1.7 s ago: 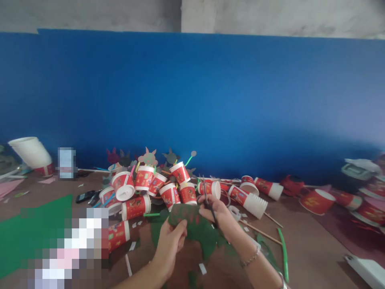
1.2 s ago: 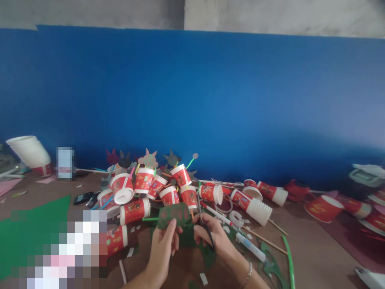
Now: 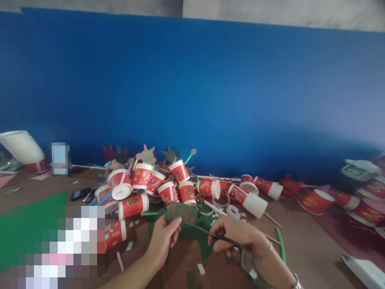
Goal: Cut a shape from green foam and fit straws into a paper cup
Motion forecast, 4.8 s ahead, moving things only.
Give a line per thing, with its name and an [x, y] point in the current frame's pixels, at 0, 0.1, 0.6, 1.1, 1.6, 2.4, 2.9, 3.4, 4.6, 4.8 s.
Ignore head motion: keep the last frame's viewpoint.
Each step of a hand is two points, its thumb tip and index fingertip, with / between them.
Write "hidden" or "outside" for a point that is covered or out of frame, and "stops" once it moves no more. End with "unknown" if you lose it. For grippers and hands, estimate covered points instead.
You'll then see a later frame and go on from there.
black-handled scissors: [211, 234] [211, 234] [212, 235] [212, 236] [213, 237] [204, 221] [197, 222] [195, 221] stops
left hand: [182, 217]/[177, 225] [182, 217]/[177, 225] [182, 218]/[177, 224] [183, 218]/[178, 225] [184, 219]/[179, 226] [179, 215]/[176, 219] [179, 215]/[176, 218] [184, 219]/[181, 232] stops
right hand: [215, 251]/[211, 248] [215, 251]/[211, 249] [217, 251]/[214, 251] [217, 251]/[216, 252] [217, 252]/[215, 252] [203, 238]/[201, 236] [192, 233]/[191, 232] [190, 229]/[187, 230] [187, 230]/[185, 232] [186, 227]/[186, 231]

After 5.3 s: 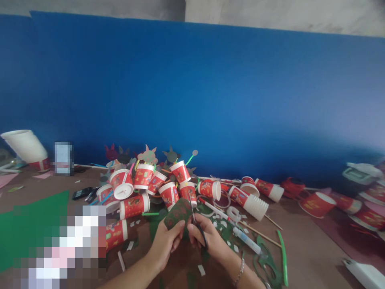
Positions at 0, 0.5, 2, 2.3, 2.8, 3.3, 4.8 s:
small green foam piece with red markings: [178, 214] [177, 213] [177, 210] [177, 210] [176, 209] [175, 209] [180, 200]
black-handled scissors: [195, 221] [196, 221] [199, 221] [199, 222] [199, 222] [200, 222] [201, 215]
left hand: [185, 219]/[180, 231] [185, 218]/[178, 230] [182, 216]/[174, 226] [181, 216]/[173, 227] [180, 215]/[172, 226] [177, 214]/[171, 223] [178, 213]/[177, 220]
right hand: [188, 225]/[190, 231] [189, 225]/[191, 231] [190, 225]/[195, 230] [190, 226]/[196, 231] [191, 226]/[197, 232] [192, 228]/[198, 232] [195, 223]/[195, 224]

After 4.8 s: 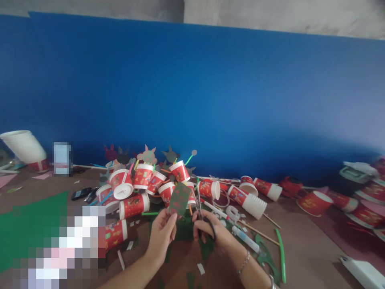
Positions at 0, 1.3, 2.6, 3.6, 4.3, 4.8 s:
small green foam piece with red markings: [179, 200] [184, 203] stops
black-handled scissors: [200, 214] [192, 229] stops
right hand: [194, 222]/[194, 223] [188, 242]/[190, 244] [188, 241]/[192, 245] [185, 241]/[189, 244] stops

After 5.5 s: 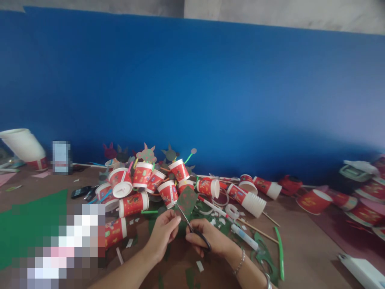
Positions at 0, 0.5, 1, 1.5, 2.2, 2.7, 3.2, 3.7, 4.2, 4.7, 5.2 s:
small green foam piece with red markings: [186, 203] [187, 205] [187, 205] [189, 207] [191, 208] [193, 210] [192, 210] [193, 214] stops
black-handled scissors: [191, 227] [189, 228] [190, 227] [190, 227] [190, 226] [189, 226] [190, 227] [190, 229] [190, 229] [192, 230] [203, 232]
right hand: [185, 237]/[189, 240] [183, 238]/[187, 241] [184, 238]/[188, 241] [185, 239]/[190, 242] [185, 236]/[187, 241] [184, 236]/[186, 244] [184, 237]/[187, 245] [186, 239]/[191, 245] [187, 240]/[192, 245] [188, 241]/[191, 241] [205, 251]/[203, 250]

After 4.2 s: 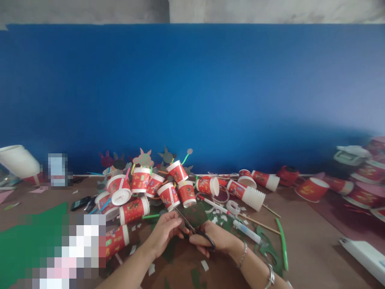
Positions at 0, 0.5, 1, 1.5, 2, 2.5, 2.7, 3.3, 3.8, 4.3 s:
small green foam piece with red markings: [194, 215] [194, 216] [193, 215] [194, 211] [196, 207] [185, 205] [186, 206] [179, 201] [187, 213] [172, 208]
black-handled scissors: [192, 230] [194, 230] [205, 231] [208, 210] [212, 205] [201, 211] [200, 211] [196, 219] [202, 210] [199, 211]
left hand: [184, 219]/[183, 224] [185, 220]/[184, 225] [182, 215]/[179, 220] [186, 219]/[181, 226] [191, 219]/[189, 228] [184, 214]/[181, 224] [185, 215]/[181, 225] [179, 211]/[180, 220] [189, 219]/[188, 218] [174, 209]/[172, 212]
right hand: [190, 241]/[196, 245] [191, 242]/[194, 241] [208, 249]/[206, 249] [195, 214]/[199, 205] [199, 206]/[204, 202] [188, 219]/[194, 212] [188, 221]/[193, 215] [194, 226]/[193, 221] [193, 221]/[196, 210] [190, 221]/[192, 216]

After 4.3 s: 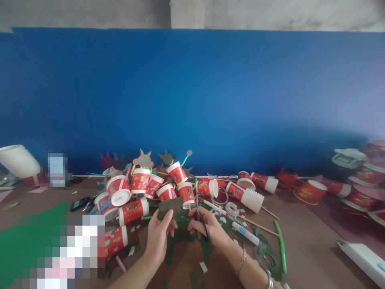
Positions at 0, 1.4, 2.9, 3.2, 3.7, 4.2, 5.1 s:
small green foam piece with red markings: [171, 209] [176, 209] [179, 211] [179, 211] [180, 212] stops
black-handled scissors: [198, 213] [192, 222] [193, 221] [193, 221] [195, 220] stops
left hand: [174, 210]/[172, 213] [178, 215]/[176, 232] [181, 218]/[177, 234] stops
right hand: [189, 222]/[191, 217] [183, 228]/[187, 233] [184, 227]/[187, 231] [184, 227]/[187, 231] [186, 226]/[190, 229] [187, 227]/[191, 229] [191, 226]/[195, 229]

